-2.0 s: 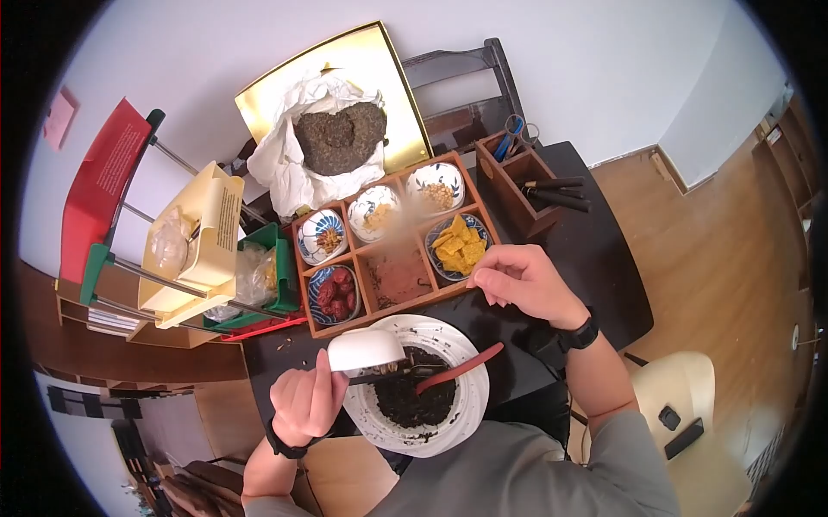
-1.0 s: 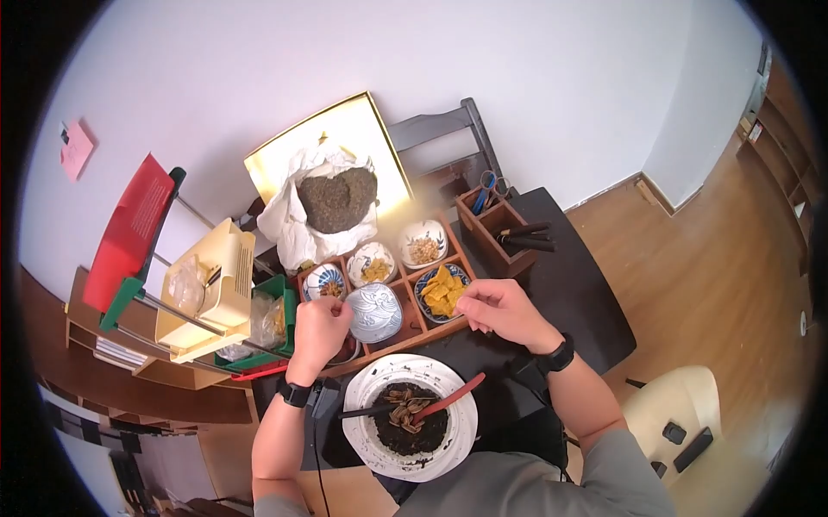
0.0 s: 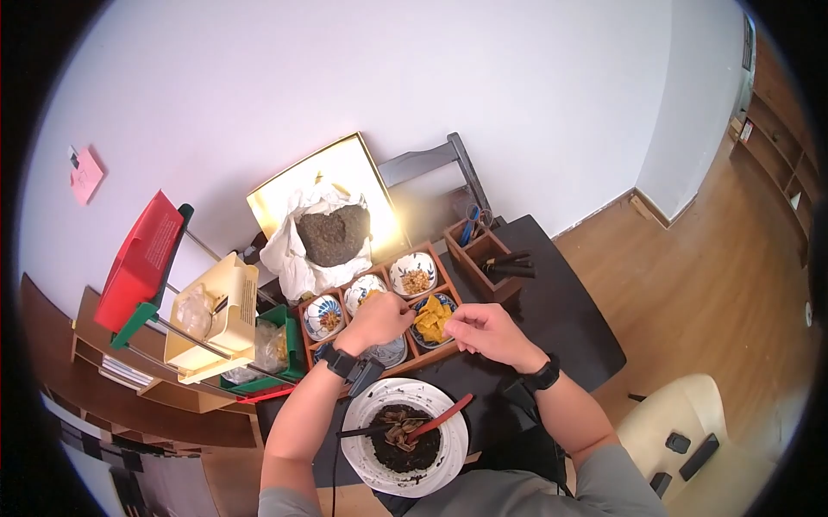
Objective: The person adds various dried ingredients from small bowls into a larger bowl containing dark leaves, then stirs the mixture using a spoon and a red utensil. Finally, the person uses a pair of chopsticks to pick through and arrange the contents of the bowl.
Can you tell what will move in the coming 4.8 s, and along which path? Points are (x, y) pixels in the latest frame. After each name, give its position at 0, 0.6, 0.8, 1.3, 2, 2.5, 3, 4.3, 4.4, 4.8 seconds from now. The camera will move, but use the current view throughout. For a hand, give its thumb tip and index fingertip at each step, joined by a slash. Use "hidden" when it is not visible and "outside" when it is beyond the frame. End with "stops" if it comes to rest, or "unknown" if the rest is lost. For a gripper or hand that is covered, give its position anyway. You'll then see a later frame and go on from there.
small dark blue floral bowl: (433, 321) (392, 358) (377, 393) (359, 404) (403, 320) (434, 320) stops
left hand: (412, 313)/(404, 318) (361, 348)/(359, 347) (347, 396)/(345, 381) (334, 418)/(328, 403) (373, 318)/(374, 314) (407, 312)/(406, 309) (333, 429)/(326, 440) (336, 427)/(331, 437) (329, 423)/(326, 435) (305, 371)/(303, 369)
right hand: (448, 326)/(445, 336) (461, 306)/(457, 320) (457, 309)/(455, 323) (458, 304)/(456, 320) (457, 306)/(456, 322) (456, 310)/(454, 324) stops

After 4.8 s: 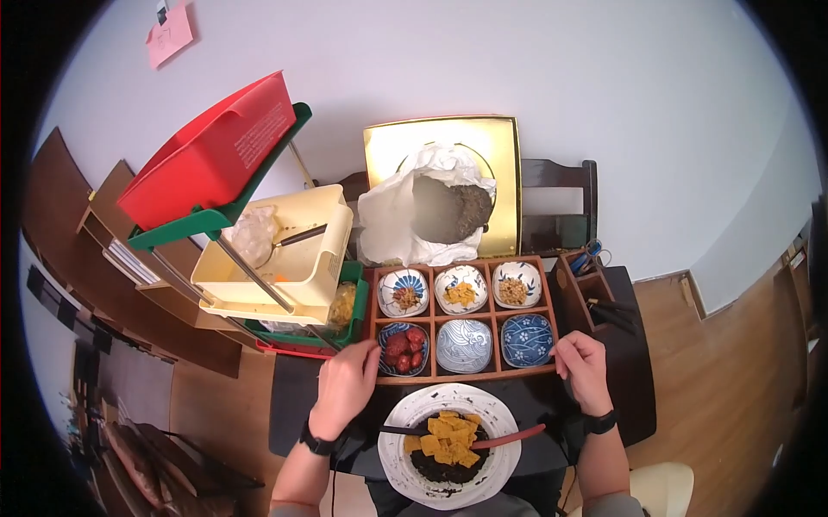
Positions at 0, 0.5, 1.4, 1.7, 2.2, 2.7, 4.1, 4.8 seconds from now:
small blue swirl-pattern bowl: (402, 349) (404, 349) (407, 353) (432, 393) (445, 401) (444, 411) (403, 349) (403, 349)
left hand: (376, 352)/(372, 348) (384, 333)/(377, 337) (379, 344)/(370, 352) (404, 390)/(397, 382) (413, 405)/(409, 393) (413, 417)/(408, 405) (288, 337)/(271, 319) (281, 285)/(272, 273)
right hand: (561, 343)/(554, 354) (558, 349)/(551, 358) (534, 370)/(532, 370) (536, 370)/(534, 371) (539, 367)/(533, 372) (538, 370)/(534, 370) (534, 368)/(530, 372) (537, 360)/(532, 368)

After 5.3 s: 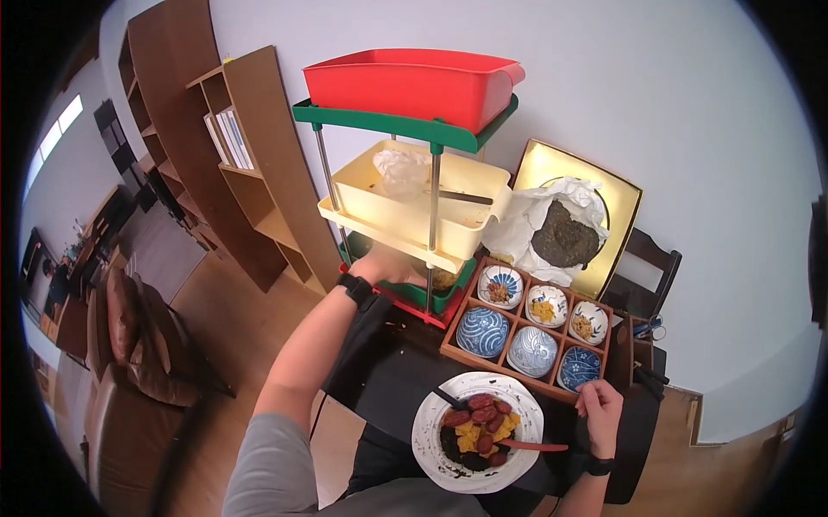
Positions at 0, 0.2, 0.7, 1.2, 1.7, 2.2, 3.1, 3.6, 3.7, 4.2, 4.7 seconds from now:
left hand: (425, 268)/(427, 244) (421, 256)/(419, 232) (398, 220)/(390, 205) (396, 220)/(388, 205) (390, 222)/(382, 205) (420, 274)/(421, 251) (396, 258)/(399, 245) (402, 269)/(403, 242) (397, 273)/(400, 247) (422, 394)/(425, 385) (448, 387)/(425, 394)
right hand: (587, 386)/(579, 392) (589, 385)/(582, 392) (590, 386)/(582, 392) (589, 386)/(581, 391) (587, 389)/(582, 393) (583, 391)/(580, 393) (583, 392)/(580, 394) (584, 392)/(583, 392) (585, 392)/(585, 392) (580, 398)/(582, 394) (535, 460)/(544, 449)

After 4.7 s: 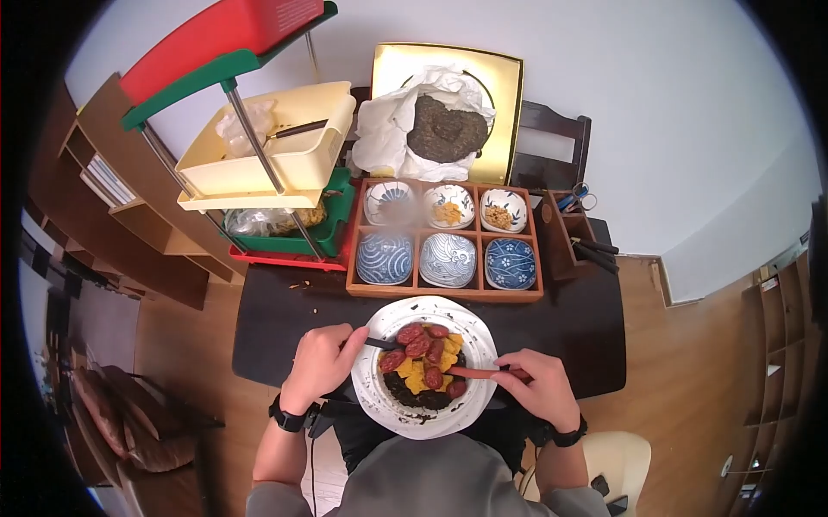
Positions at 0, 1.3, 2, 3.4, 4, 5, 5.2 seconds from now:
black-handled spoon: (383, 344) (371, 364) (365, 365) (378, 343) (368, 329) (363, 346) (371, 345)
red wooden utensil: (489, 375) (505, 411) (478, 433) (474, 386) (470, 366) (486, 378) (478, 373)
left hand: (364, 332)/(346, 348) (348, 368)/(327, 385) (357, 380)/(329, 393) (345, 317)/(336, 346) (334, 310)/(327, 333) (335, 335)/(318, 346) (348, 334)/(333, 345)
right hand: (493, 381)/(499, 365) (507, 421)/(510, 405) (494, 446)/(485, 430) (487, 400)/(486, 390) (483, 381)/(484, 369) (490, 383)/(490, 373) (483, 377)/(481, 366)

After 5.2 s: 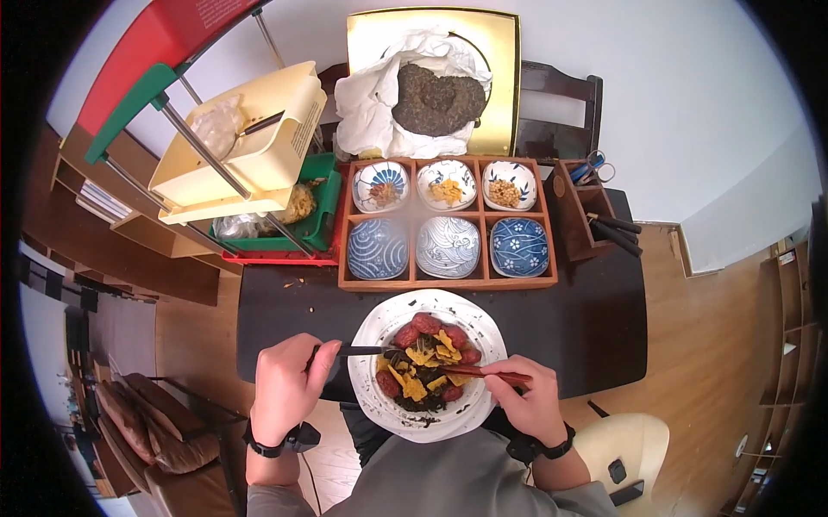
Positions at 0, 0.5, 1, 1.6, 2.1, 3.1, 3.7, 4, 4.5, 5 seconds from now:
red wooden utensil: (485, 372) (473, 371) (469, 423) (477, 388) (453, 415) (462, 411) (479, 401) (530, 356) (534, 348) (502, 363)
left hand: (334, 345)/(321, 356) (325, 340)/(318, 347) (328, 348)/(311, 358) (343, 344)/(333, 355) (327, 350)/(311, 363) (321, 342)/(311, 355) (320, 362)/(305, 376) (320, 360)/(304, 374) stops
right hand: (488, 381)/(486, 369) (489, 386)/(486, 376) (480, 440)/(472, 429) (484, 405)/(479, 395) (462, 431)/(455, 419) (471, 427)/(469, 419) (493, 412)/(492, 403) (537, 376)/(542, 368) (535, 364)/(540, 358) (508, 378)/(512, 369)

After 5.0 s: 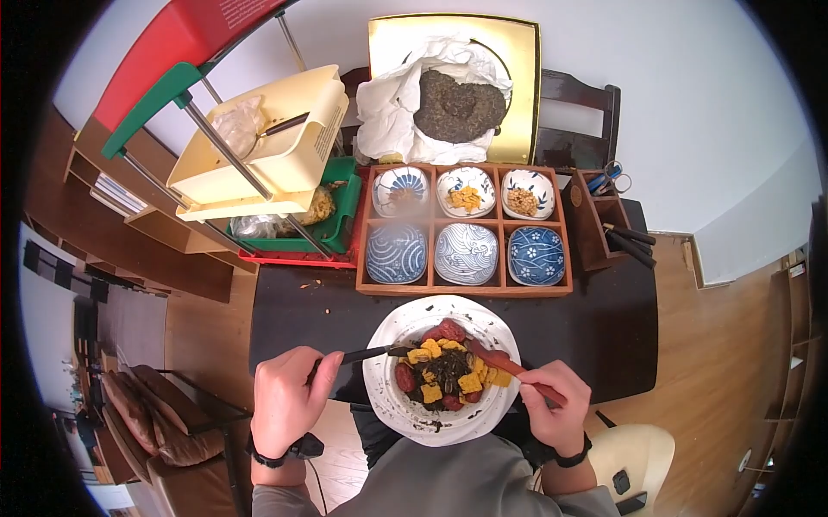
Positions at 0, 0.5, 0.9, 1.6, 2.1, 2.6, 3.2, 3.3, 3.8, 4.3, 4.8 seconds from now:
black-handled spoon: (367, 353) (369, 353) (369, 352) (385, 353) (376, 361) (368, 362) (381, 363) stops
red wooden utensil: (516, 370) (506, 387) (517, 393) (481, 380) (500, 380) (507, 377) (481, 380) (481, 384) (491, 375) (530, 414) (538, 406)
left hand: (337, 357)/(320, 370) (338, 356)/(320, 370) (338, 355)/(321, 367) (355, 354)/(339, 363) (340, 359)/(330, 366) (337, 363)/(321, 373) (351, 363)/(337, 369) stops
right hand: (522, 385)/(526, 376) (514, 399)/(518, 392) (523, 411)/(525, 403) (485, 401)/(482, 389) (511, 411)/(512, 399) (515, 401)/(516, 386) (487, 401)/(486, 386) (489, 404)/(487, 390) (500, 389)/(498, 377) (530, 420)/(536, 412) (532, 403)/(541, 399)

